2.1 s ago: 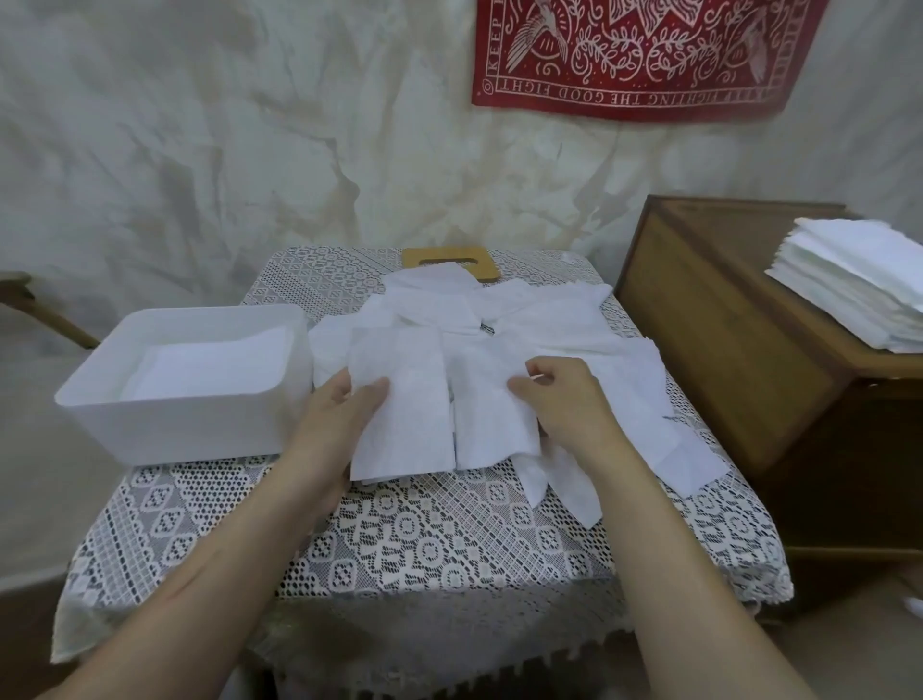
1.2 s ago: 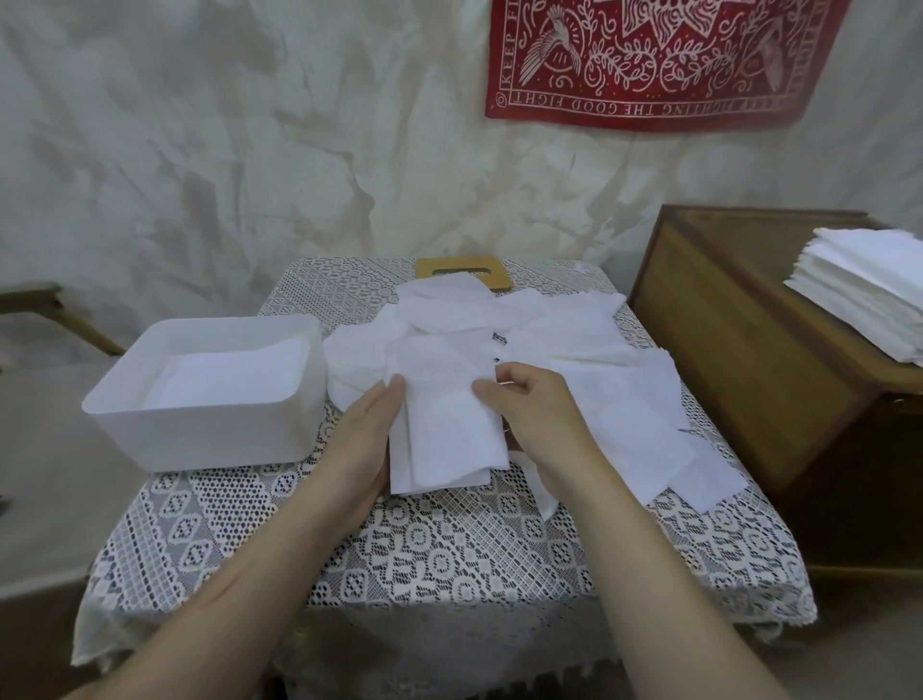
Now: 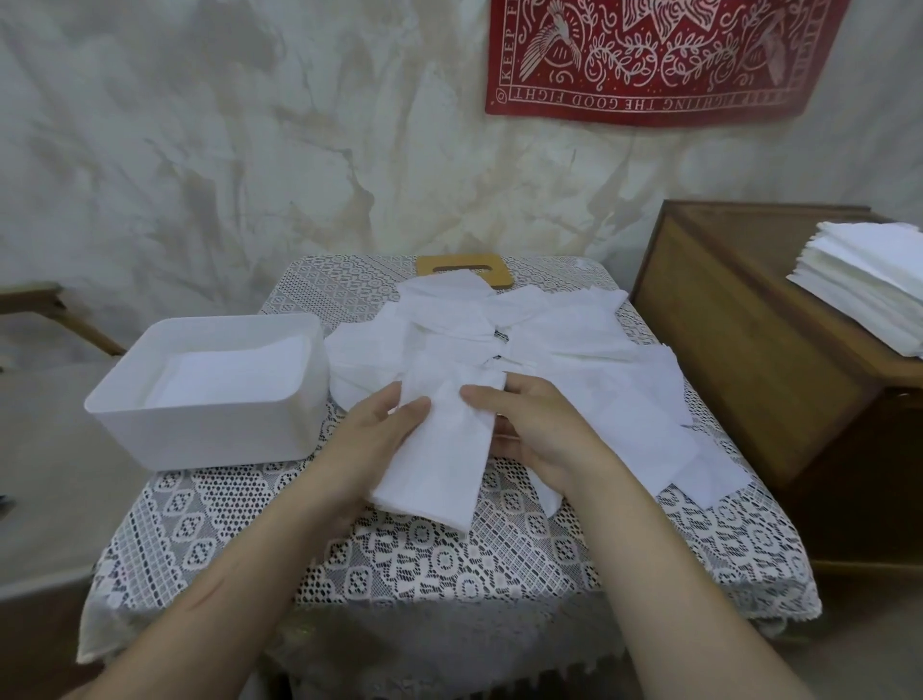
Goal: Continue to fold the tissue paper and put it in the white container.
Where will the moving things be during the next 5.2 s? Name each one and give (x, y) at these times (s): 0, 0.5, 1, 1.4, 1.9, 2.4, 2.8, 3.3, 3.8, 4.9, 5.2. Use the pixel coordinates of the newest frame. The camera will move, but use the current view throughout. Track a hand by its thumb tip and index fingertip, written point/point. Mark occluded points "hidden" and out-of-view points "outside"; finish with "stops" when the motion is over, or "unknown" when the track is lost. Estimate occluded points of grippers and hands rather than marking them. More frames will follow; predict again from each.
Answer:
stack of folded white tissues: (438, 446) (440, 421) (431, 436) (440, 435) (458, 393) (377, 323) (213, 339) (216, 367) stops
left hand: (429, 397)/(442, 387) (413, 403)/(404, 396) (400, 427)/(399, 407) (404, 424)/(407, 405) (412, 372)/(418, 368) (288, 307)/(279, 256) (123, 319)/(123, 292) (139, 345)/(143, 320) (136, 340)/(137, 312) (439, 402)/(443, 382) (433, 406)/(436, 393)
right hand: (462, 391)/(456, 387) (472, 413)/(471, 389) (469, 433)/(466, 414) (479, 425)/(473, 409) (524, 382)/(533, 353) (455, 315)/(437, 300) (295, 334)/(272, 308) (282, 346)/(274, 334) (283, 350)/(276, 353) (487, 405)/(490, 395) (492, 401)/(492, 408)

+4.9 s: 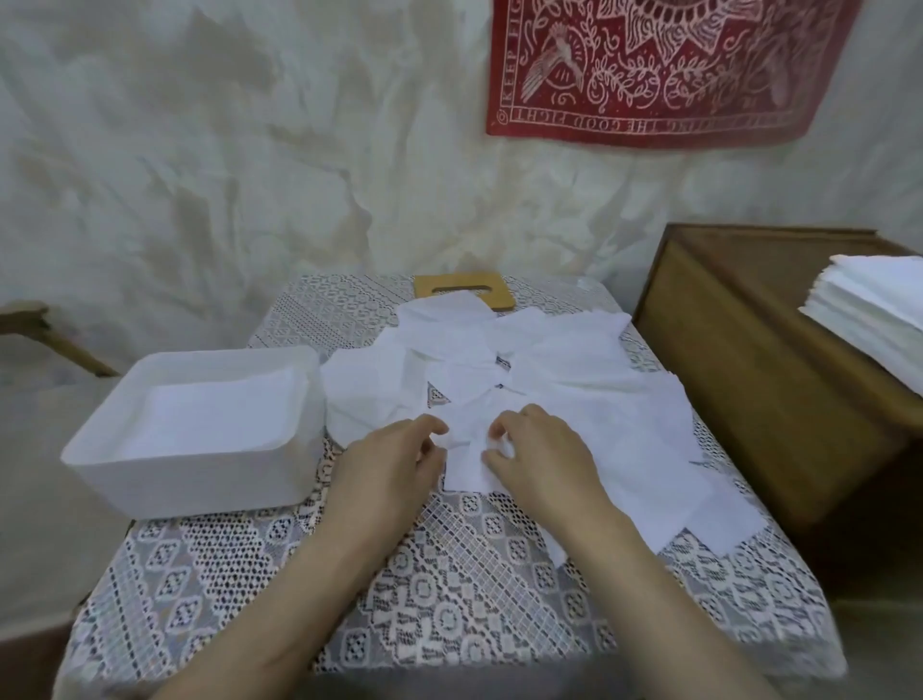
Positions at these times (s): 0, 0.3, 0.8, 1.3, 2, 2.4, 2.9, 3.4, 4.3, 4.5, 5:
stack of folded white tissues: (464, 424) (464, 424) (473, 426) (470, 430) (444, 420) (442, 431) (447, 444) (419, 455) (404, 452) (409, 454) (414, 443)
white tissue sheet: hidden hidden hidden hidden hidden hidden hidden (497, 448) (481, 442) (488, 444) (478, 438)
left hand: (441, 439)/(445, 417) (434, 445)/(438, 429) (428, 452)/(429, 413) (434, 459)/(446, 459) (407, 414)/(420, 443) (418, 445)/(431, 416) (431, 437)/(408, 396) (411, 430)/(415, 423) (391, 432)/(404, 436) (398, 430)/(411, 433) (401, 419)/(415, 423)
right hand: (490, 441)/(493, 428) (495, 437)/(496, 444) (455, 450)/(453, 459) (452, 467)/(452, 475) (466, 451)/(460, 462) (469, 471)/(467, 478) (479, 428)/(464, 429) (513, 430)/(510, 435) (485, 461)/(485, 462) (512, 436)/(517, 435) (489, 427)/(497, 433)

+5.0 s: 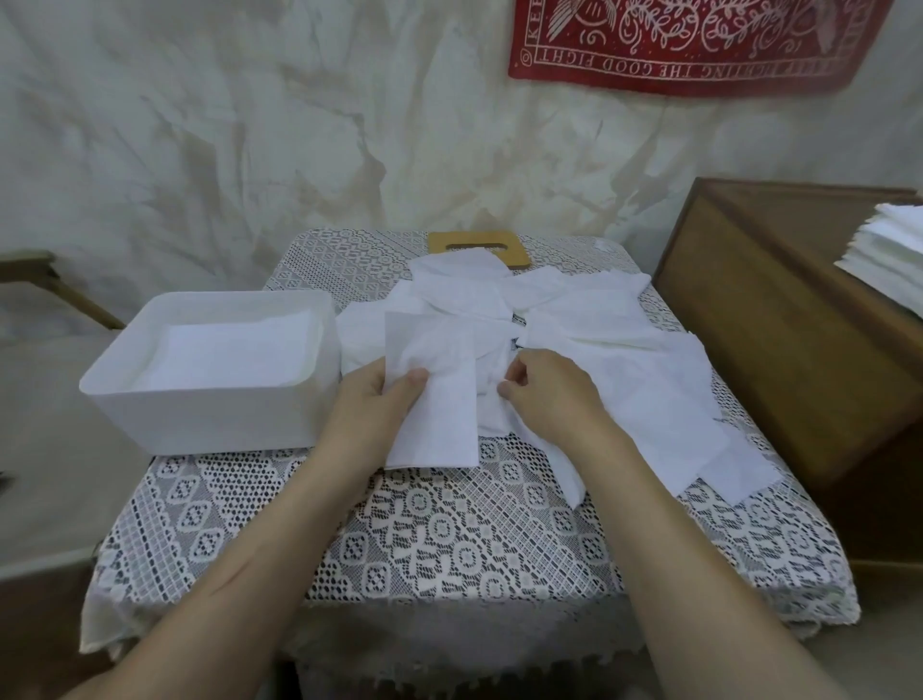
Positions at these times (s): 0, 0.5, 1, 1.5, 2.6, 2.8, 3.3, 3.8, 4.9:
white tissue sheet: (495, 390) (493, 394) (502, 400) (521, 360) (501, 403) (494, 409) (482, 391) (481, 403) (495, 404)
left hand: (419, 365)/(433, 371) (409, 377)/(422, 381) (409, 372)/(422, 376) (409, 366)/(421, 373) (442, 371)/(452, 365) (462, 388)/(454, 371) (451, 379)/(447, 352) (448, 390)/(438, 366) (413, 359)/(434, 354)
right hand: (506, 380)/(514, 387) (498, 379)/(483, 381) (489, 379)/(498, 374) (534, 333)/(527, 330) (510, 373)/(502, 360) (495, 387)/(487, 364) (494, 359)/(470, 381) (502, 366)/(515, 311) (522, 379)/(513, 382)

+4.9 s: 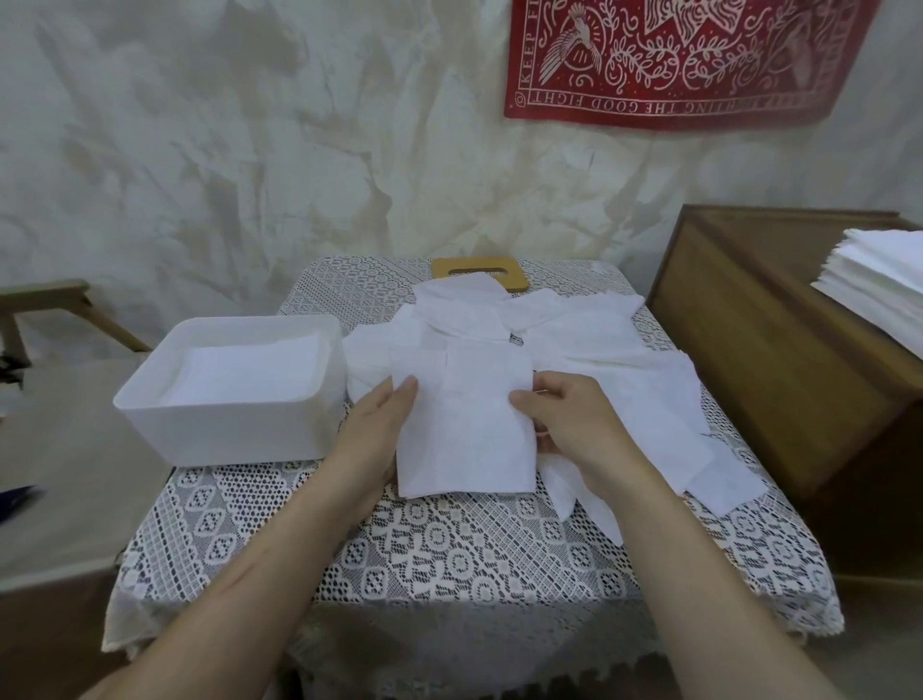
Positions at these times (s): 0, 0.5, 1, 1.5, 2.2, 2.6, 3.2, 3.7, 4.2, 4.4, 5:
stack of folded white tissues: (430, 420) (453, 422) (450, 425) (458, 417) (465, 415) (454, 410) (433, 405) stops
white tissue sheet: (487, 419) (460, 419) hidden hidden hidden hidden hidden hidden hidden hidden hidden
white tissue sheet: hidden hidden hidden (638, 440) (617, 461) (582, 455) (533, 412) (528, 389) (533, 394) (539, 389) (535, 405)
left hand: (412, 377)/(432, 373) (403, 369)/(437, 372) (433, 391)/(446, 377) (453, 405)/(456, 390) (450, 398)/(460, 385) (440, 389)/(451, 382) (418, 387)/(433, 378) stops
right hand: (514, 395)/(505, 398) (476, 390)/(469, 393) (472, 388)/(480, 382) (486, 392)/(497, 407) (593, 433)/(570, 414) (566, 403)/(559, 406) (544, 408)/(525, 395) (531, 405)/(527, 393) (552, 358)/(554, 373) (559, 354)/(562, 371) (553, 384)/(559, 390)

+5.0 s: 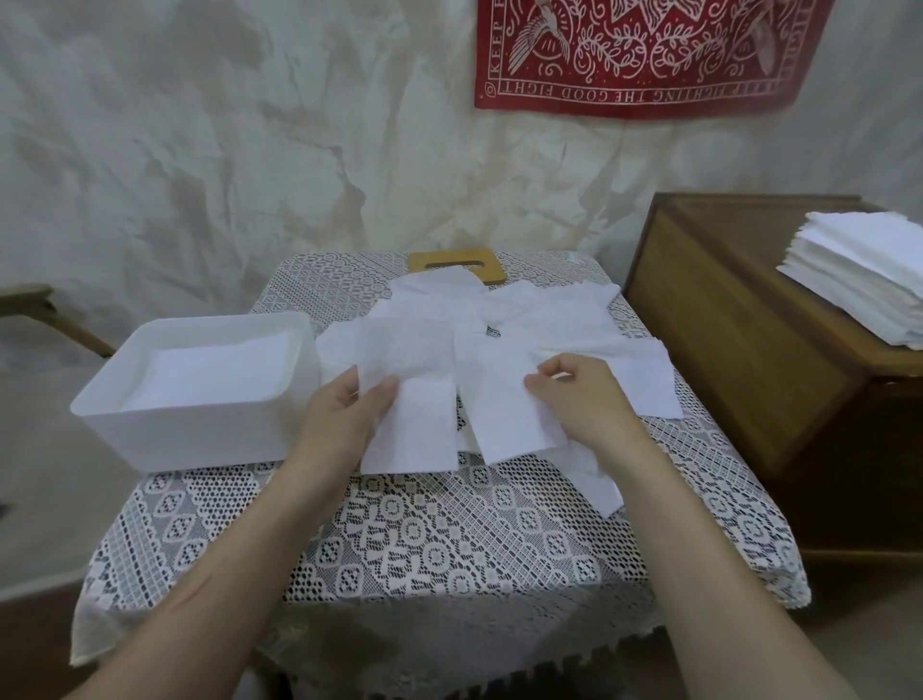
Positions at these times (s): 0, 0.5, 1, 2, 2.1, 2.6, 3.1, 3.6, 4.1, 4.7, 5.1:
stack of folded white tissues: (408, 395) (409, 397) (403, 392) (426, 401) (424, 401) (428, 395) (413, 401) (400, 387) (407, 410) (387, 410) (384, 414)
white tissue sheet: (508, 395) (508, 352) (507, 348) (430, 399) hidden hidden hidden hidden hidden hidden hidden
white tissue sheet: hidden hidden hidden (597, 435) (597, 435) (597, 435) (521, 388) (512, 394) (505, 416) (481, 423) (466, 414)
left hand: (393, 379)/(407, 369) (391, 383)/(403, 370) (382, 370)/(399, 362) (383, 367)/(417, 368) (394, 370)/(419, 368) (412, 383)/(421, 367) (398, 387)/(403, 369) (381, 374)/(387, 357) (390, 394)/(397, 375) (374, 396)/(384, 376) (366, 399)/(380, 379)
right hand: (527, 375)/(534, 381) (533, 343)/(533, 347) (537, 337)/(530, 336) (457, 372)/(457, 377) (455, 375)/(455, 379) (455, 380)/(455, 391) (519, 400)/(527, 389) (517, 355)/(516, 361) (512, 381)/(506, 386) (468, 385)/(477, 380) (458, 398)/(483, 420)

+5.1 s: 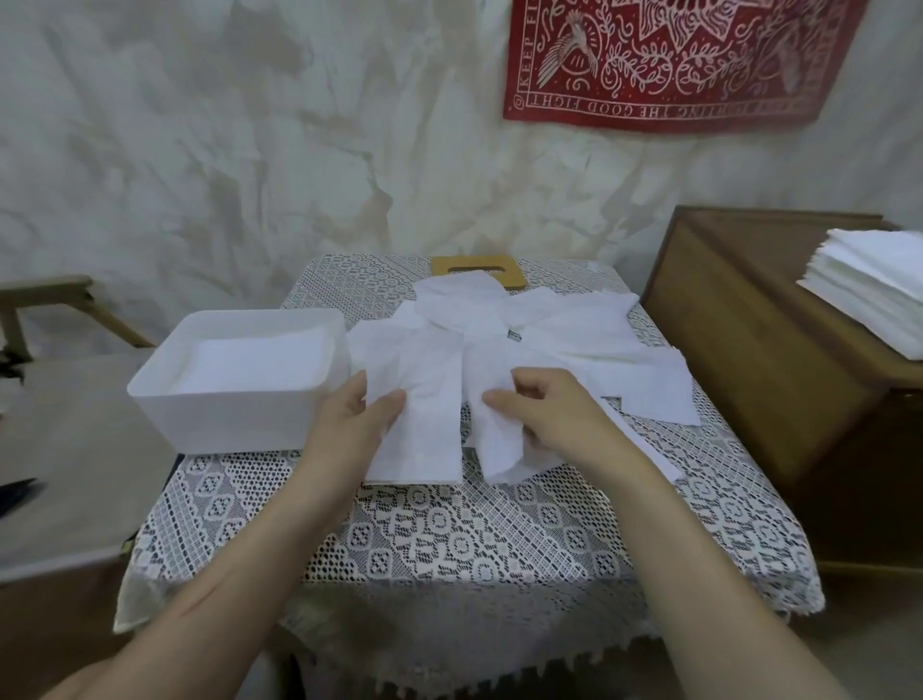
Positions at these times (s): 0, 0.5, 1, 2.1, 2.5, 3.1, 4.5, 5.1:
stack of folded white tissues: (415, 407) (418, 407) (429, 429) (426, 460) (426, 460) (426, 460) (435, 439) (440, 416)
white tissue sheet: (495, 410) (530, 431) (538, 428) (472, 424) (480, 420) (477, 412) (532, 426) (529, 405)
left hand: (397, 393)/(411, 375) (403, 391)/(413, 376) (421, 405)/(410, 366) (424, 367)/(420, 331) (433, 377)/(438, 372) (438, 376)/(440, 364) (438, 405)/(440, 404) (427, 390)/(440, 358)
right hand: (485, 395)/(508, 418) (546, 400)/(538, 408) (557, 390)/(557, 408) (504, 401)/(510, 331) (526, 384)/(520, 385) (486, 380)/(491, 390) (537, 394)/(547, 412) (538, 373)/(530, 383)

